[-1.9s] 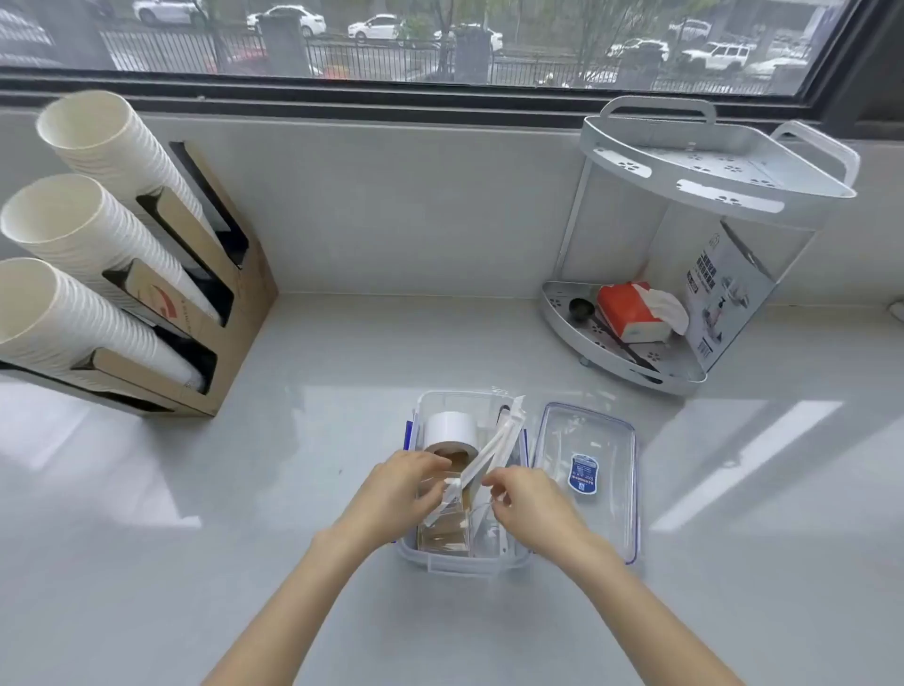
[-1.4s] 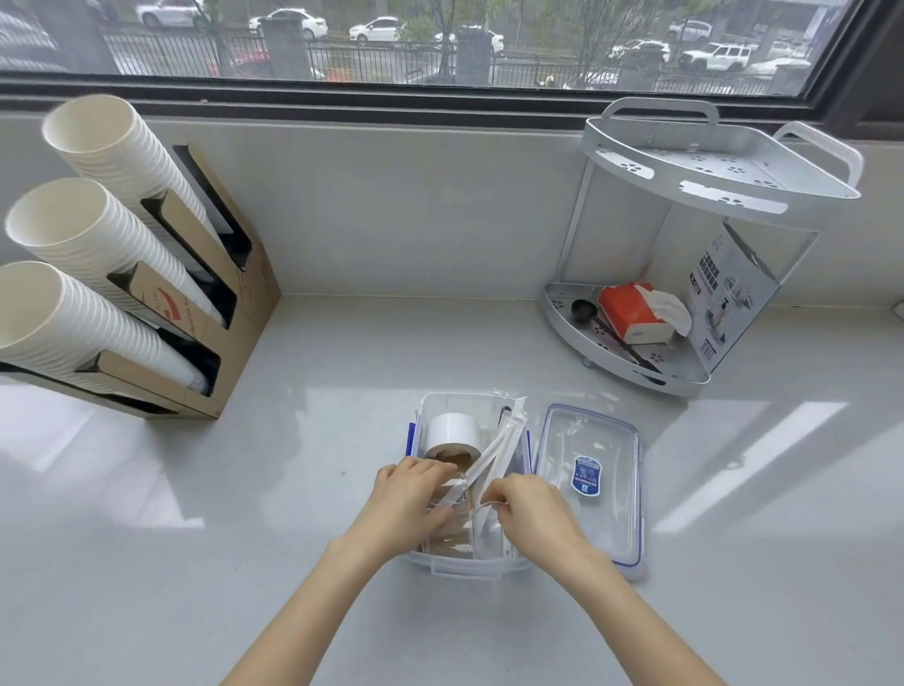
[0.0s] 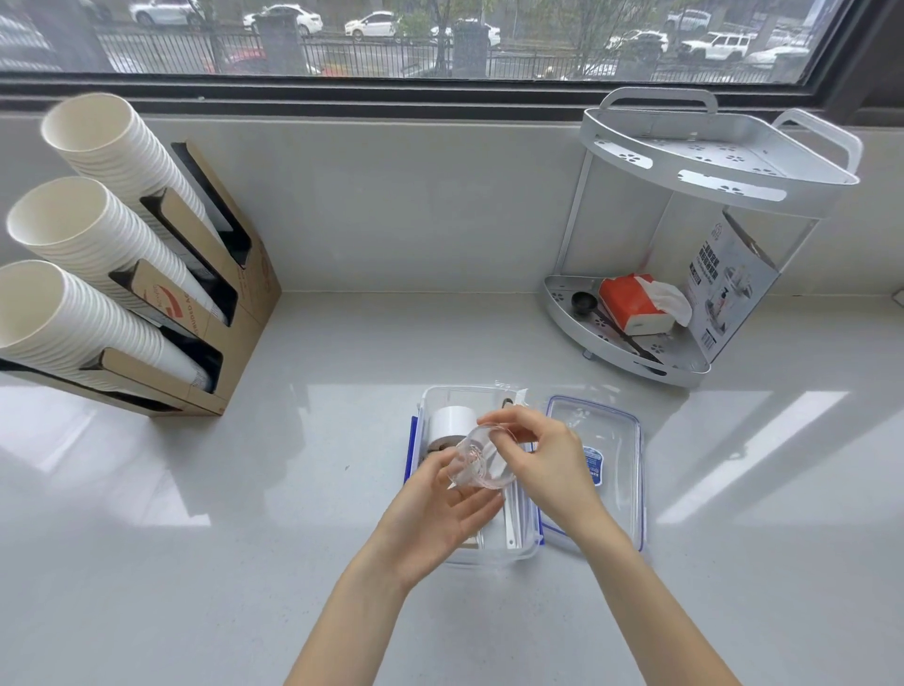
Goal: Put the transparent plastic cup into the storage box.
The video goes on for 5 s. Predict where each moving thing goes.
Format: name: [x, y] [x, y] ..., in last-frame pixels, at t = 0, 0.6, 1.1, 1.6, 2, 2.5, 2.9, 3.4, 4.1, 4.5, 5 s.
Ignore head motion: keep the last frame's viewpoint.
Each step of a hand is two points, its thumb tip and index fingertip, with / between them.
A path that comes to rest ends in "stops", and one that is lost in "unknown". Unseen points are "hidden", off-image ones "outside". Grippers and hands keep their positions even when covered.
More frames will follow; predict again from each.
transparent plastic cups: [482, 457] [520, 464] [519, 466] [505, 462] [476, 476] [461, 477] [432, 466] [417, 473] [421, 474] [420, 474] [430, 477]
brown cardboard piece: [451, 516] [451, 516] [451, 516] [451, 516] [451, 516] [451, 516] [451, 516] [451, 516] [446, 500] [454, 496] [486, 492]
white wrapped straws: [510, 516] [510, 516] [510, 516] [510, 516] [510, 516] [510, 516] [510, 516] [486, 448] [500, 418] stops
left hand: [474, 451]/[492, 452] [465, 516]/[463, 488] [482, 515]/[475, 487] [488, 499]/[478, 455] [486, 495]/[477, 459] [468, 501]/[462, 445] [435, 481]/[420, 434] [418, 480]/[401, 435] [420, 479]/[403, 436] [416, 476]/[400, 433] [435, 470]/[415, 431]
right hand: [495, 430]/[475, 425] [537, 443]/[530, 440] [539, 449]/[528, 445] [528, 440]/[518, 433] [496, 443]/[479, 438] [486, 454]/[465, 454] [478, 452]/[455, 452] [465, 475]/[465, 479] [460, 483]/[479, 470] [465, 472]/[472, 467] [502, 457]/[498, 454]

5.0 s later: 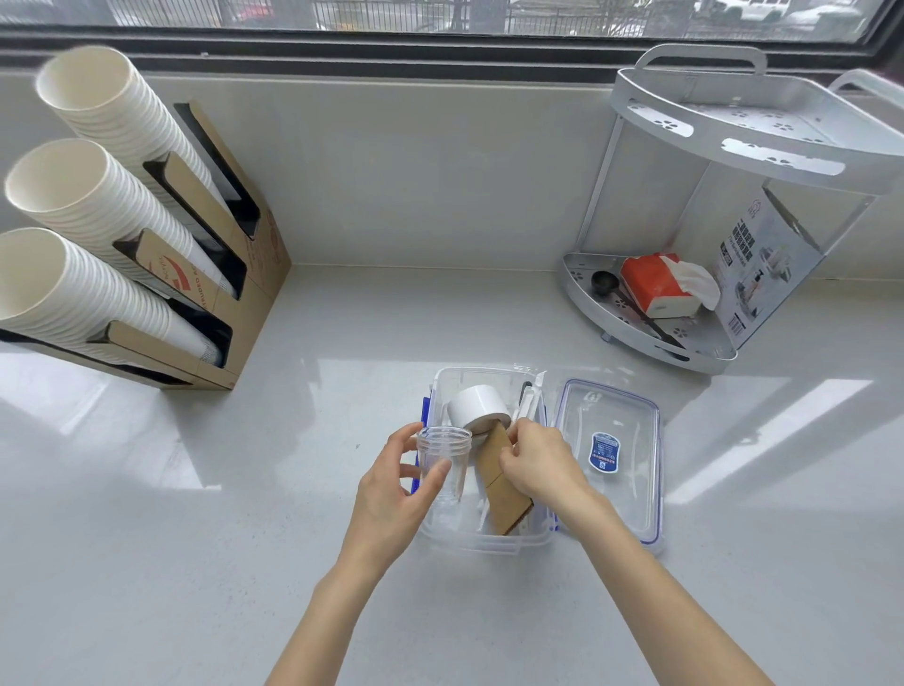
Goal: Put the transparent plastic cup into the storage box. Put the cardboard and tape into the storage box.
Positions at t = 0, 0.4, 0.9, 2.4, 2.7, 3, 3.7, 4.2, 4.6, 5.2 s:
transparent plastic cups: [444, 461] [473, 473] [479, 487] hidden [463, 498] [460, 499] [462, 487] stops
brown cardboard piece: [503, 481] [524, 476] [524, 469] [439, 481] [439, 479] [439, 478] [450, 448] stops
left hand: [449, 454]/[429, 414] [487, 485]/[459, 457] [490, 477]/[447, 469] [429, 467]/[431, 442] [432, 476]/[427, 444] [436, 476]/[428, 443] [469, 415]/[459, 389] [478, 406]/[474, 368] [478, 426]/[474, 380] [497, 412]/[490, 411]
right hand: [517, 441]/[512, 438] [534, 438]/[532, 432] [530, 432]/[531, 429] [443, 474]/[435, 460] [471, 474]/[473, 446] [456, 486]/[468, 468] [491, 420]/[485, 388] [488, 394]/[497, 404] [493, 389]/[493, 388] [545, 402]/[543, 387]

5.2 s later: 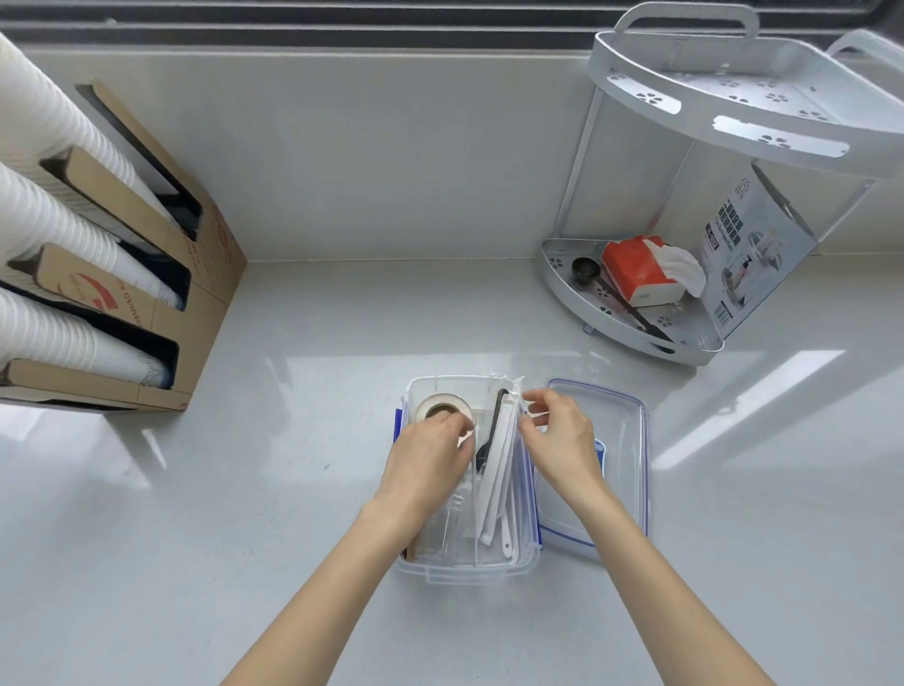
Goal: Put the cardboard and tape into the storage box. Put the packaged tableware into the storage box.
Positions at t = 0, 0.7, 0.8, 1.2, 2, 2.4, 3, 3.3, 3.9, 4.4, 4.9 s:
white wrapped straws: [499, 464] [520, 443] [520, 443] [523, 443] [492, 469] [480, 497] [485, 503] [470, 502] [449, 491] [462, 503] [457, 472]
wrapped black fork: [487, 441] [504, 430] [505, 429] [513, 424] [484, 415] [465, 438] [403, 426] [378, 402] [359, 388] [339, 368] [396, 408]
white plastic spoon: [507, 530] [507, 530] [507, 530] hidden hidden hidden hidden hidden [415, 423] [415, 409] [427, 393]
left hand: [474, 429]/[467, 425] [511, 470]/[481, 441] [511, 470]/[481, 446] [524, 465]/[503, 456] [488, 456]/[502, 426] [502, 455]/[495, 429] [425, 428]/[450, 418] [409, 399]/[426, 395] [393, 384]/[401, 377] [369, 370]/[379, 361] [447, 394]/[446, 406]
right hand: [526, 413]/[523, 395] [524, 429]/[521, 414] [523, 428]/[520, 413] [522, 428]/[519, 412] [484, 396]/[495, 383] [478, 412]/[473, 410] [517, 384]/[498, 388] [432, 426]/[437, 434] [433, 446]/[430, 455] [439, 445]/[440, 458] [443, 424]/[431, 424]

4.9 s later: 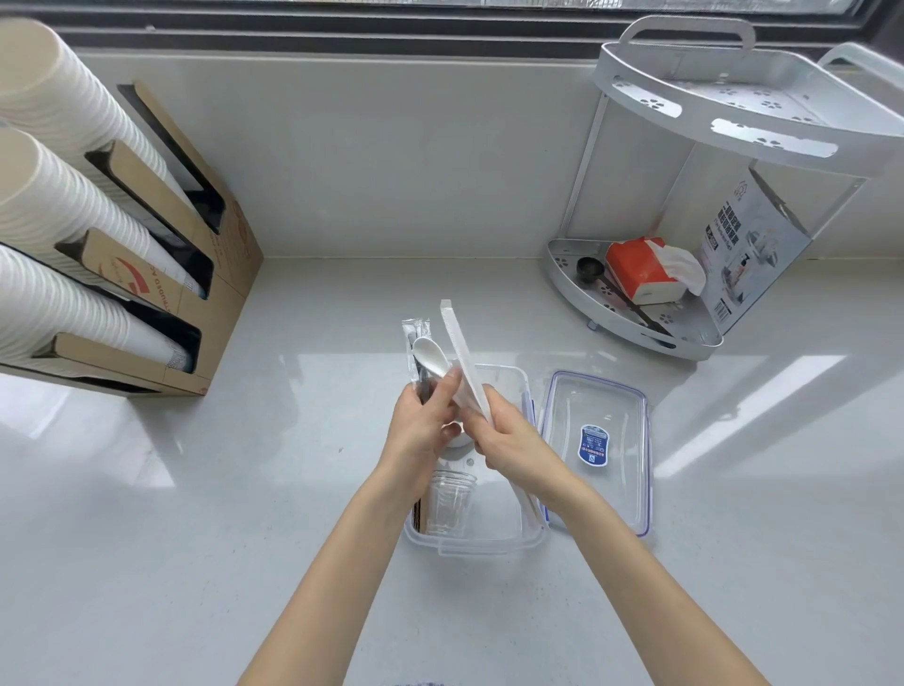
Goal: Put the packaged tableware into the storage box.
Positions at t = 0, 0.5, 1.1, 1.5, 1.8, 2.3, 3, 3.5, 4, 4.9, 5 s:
white wrapped straws: [483, 407] [496, 413] [509, 438] [512, 445] [533, 432] [506, 458] [508, 469] [505, 477] [499, 489] [522, 512] [522, 512]
wrapped black fork: [421, 371] [412, 359] [416, 369] [419, 373] [419, 375] [416, 376] [417, 379] [412, 374] [410, 378] [474, 409] [484, 424]
white plastic spoon: [442, 372] [424, 395] [418, 404] [420, 409] [420, 412] [414, 414] [414, 416] [411, 416] [409, 421] [463, 418] [477, 430]
left hand: [460, 374]/[460, 385] [428, 380]/[441, 378] [426, 388]/[442, 392] [428, 397]/[444, 399] [429, 398]/[444, 401] [421, 395]/[440, 396] [421, 398]/[443, 399] [417, 396]/[438, 395] [415, 400]/[434, 399] [476, 421]/[498, 430] [486, 427]/[508, 443]
right hand: [457, 401]/[446, 401] [479, 388]/[459, 402] [480, 417]/[487, 423] [478, 428]/[492, 440] [499, 400]/[499, 426] [486, 408]/[489, 412] [497, 408]/[522, 434] [506, 414]/[498, 384] [501, 414]/[494, 398] [470, 395]/[489, 370] [477, 397]/[493, 372]

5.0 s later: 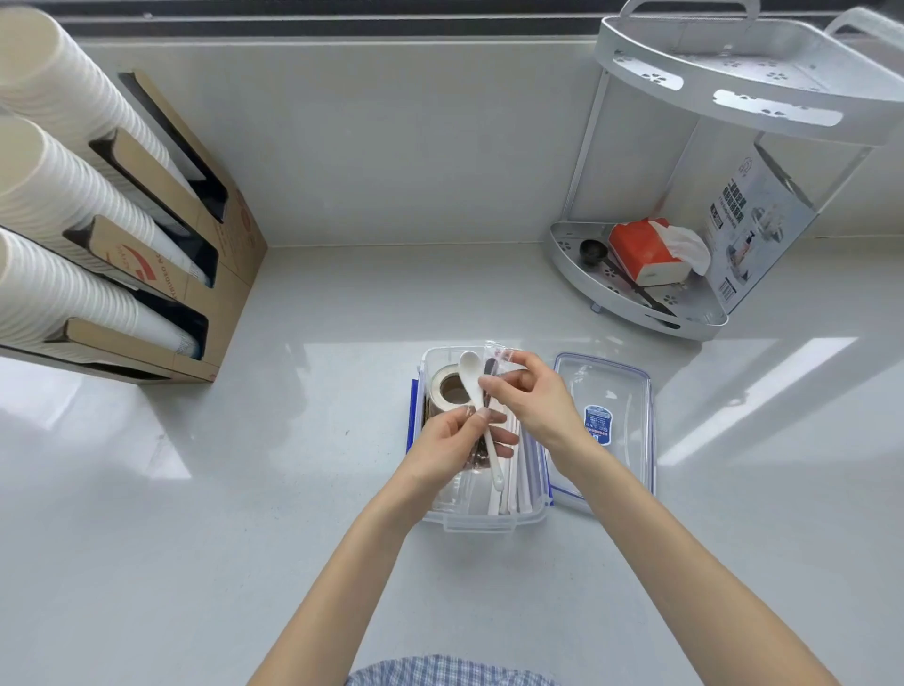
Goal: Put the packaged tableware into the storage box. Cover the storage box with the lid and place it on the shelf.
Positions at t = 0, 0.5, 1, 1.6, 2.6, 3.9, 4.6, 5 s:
wrapped black fork: [487, 403] [497, 440] [494, 465] [483, 483] [480, 465] [480, 465] [480, 465] hidden
white plastic spoon: [480, 410] [498, 418] [494, 442] [491, 441] [497, 451] [504, 437] [504, 437] hidden
clear lid with blue trim: [599, 426] [599, 426] [599, 426] [599, 426] [599, 426] [601, 423] [632, 405] [607, 371]
left hand: [489, 405]/[511, 420] [491, 402]/[496, 406] [485, 419]/[480, 408] [476, 423]/[478, 423] [479, 402]/[484, 400] [600, 428]/[556, 390] [624, 409]/[583, 386] [579, 362]/[559, 339]
right hand: [479, 376]/[495, 353] [494, 391]/[497, 374] [503, 421]/[506, 391] [495, 446]/[492, 430] [506, 410]/[489, 398] [646, 440]/[653, 448] [693, 418]/[697, 407] [663, 387]/[655, 402]

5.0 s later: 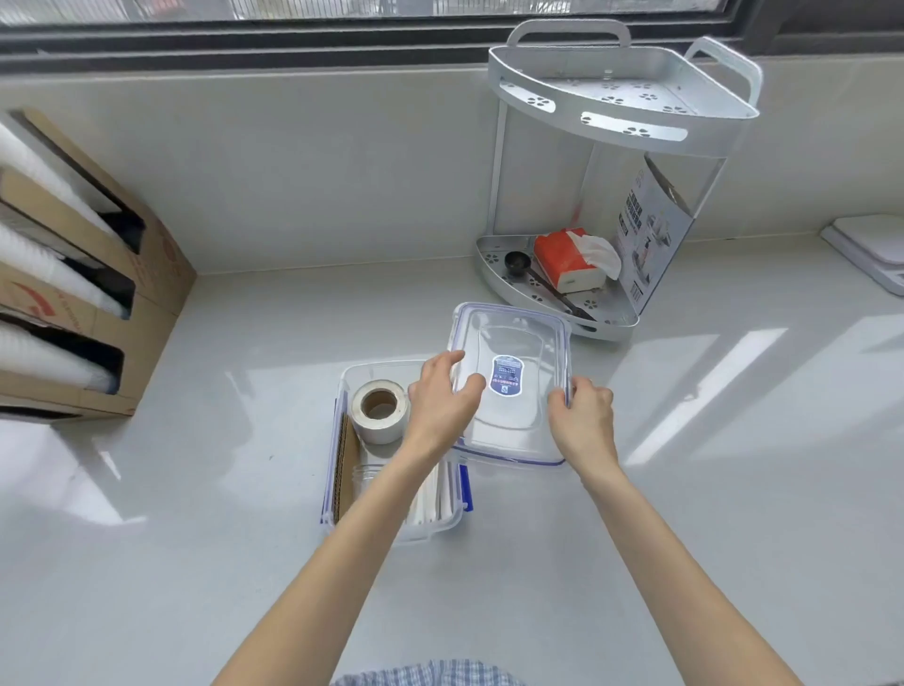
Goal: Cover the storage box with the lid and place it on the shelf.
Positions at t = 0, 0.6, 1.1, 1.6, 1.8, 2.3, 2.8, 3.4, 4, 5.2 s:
clear lid with blue trim: [507, 376] [393, 428] [389, 436] [390, 435] [391, 435] [390, 434] [391, 435] [391, 434] [389, 437] outside
clear storage box with blue latches: [397, 450] [397, 450] [397, 450] [397, 450] [394, 458] [392, 457] [391, 457] [391, 457] [393, 458] [542, 94]
left hand: [477, 370]/[464, 349] [350, 445]/[353, 416] [333, 467]/[327, 431] [336, 463]/[329, 434] [337, 463]/[330, 434] [337, 465]/[329, 434] [342, 469]/[325, 460] [333, 462]/[325, 436] [336, 463]/[328, 438] [473, 39]/[437, 18]
right hand: [563, 388]/[555, 403] [448, 427]/[454, 435] [442, 434]/[452, 423] [437, 437]/[446, 455] [437, 434]/[456, 439] [447, 435]/[460, 423] [446, 435]/[459, 423] [447, 436]/[462, 423] [442, 440]/[460, 422] [651, 8]/outside

